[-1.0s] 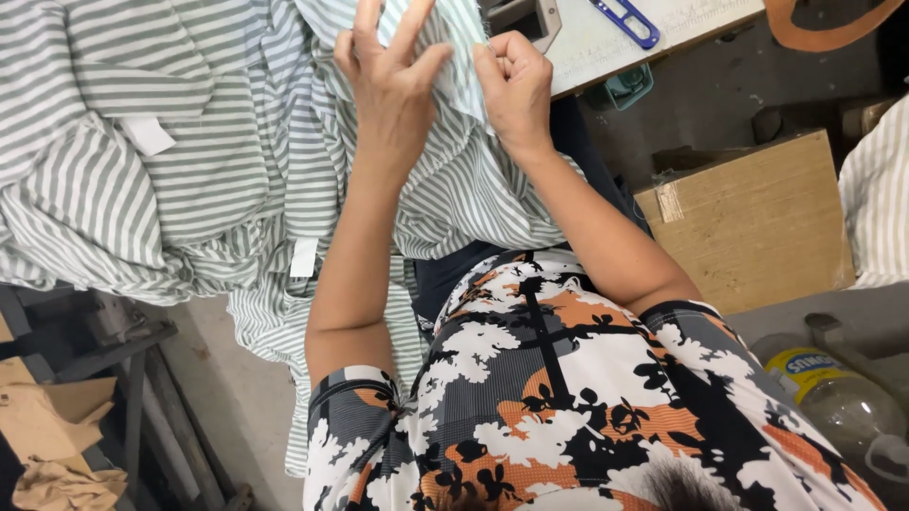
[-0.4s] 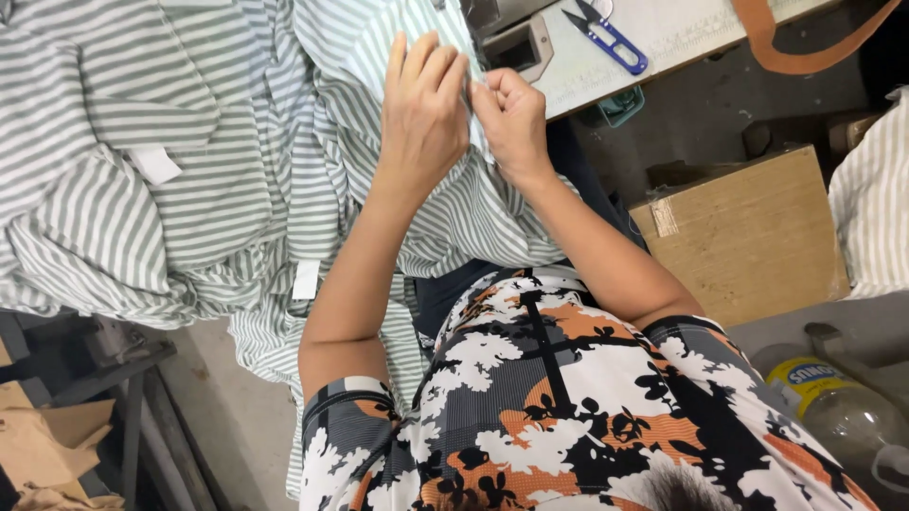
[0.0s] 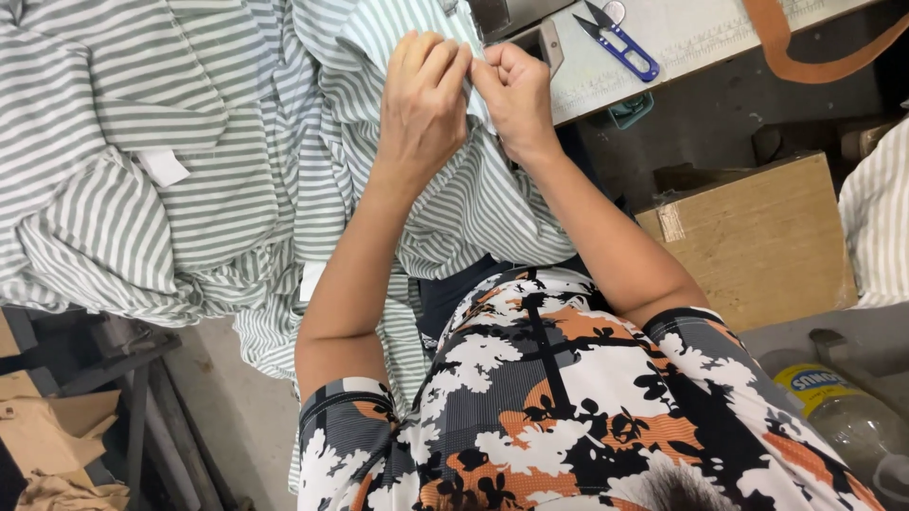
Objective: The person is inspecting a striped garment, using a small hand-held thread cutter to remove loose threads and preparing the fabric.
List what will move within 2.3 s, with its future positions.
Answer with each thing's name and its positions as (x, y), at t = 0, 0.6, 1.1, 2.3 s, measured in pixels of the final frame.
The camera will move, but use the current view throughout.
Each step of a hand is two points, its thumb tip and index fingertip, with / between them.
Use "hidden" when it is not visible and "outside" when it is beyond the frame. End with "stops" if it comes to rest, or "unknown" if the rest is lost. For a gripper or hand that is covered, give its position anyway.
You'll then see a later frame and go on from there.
green and white striped garment: (463, 173) (463, 163) (459, 158) (459, 153)
left hand: (459, 69)/(466, 51) (451, 66)/(460, 46) (443, 71)/(454, 37) (449, 60)/(456, 38)

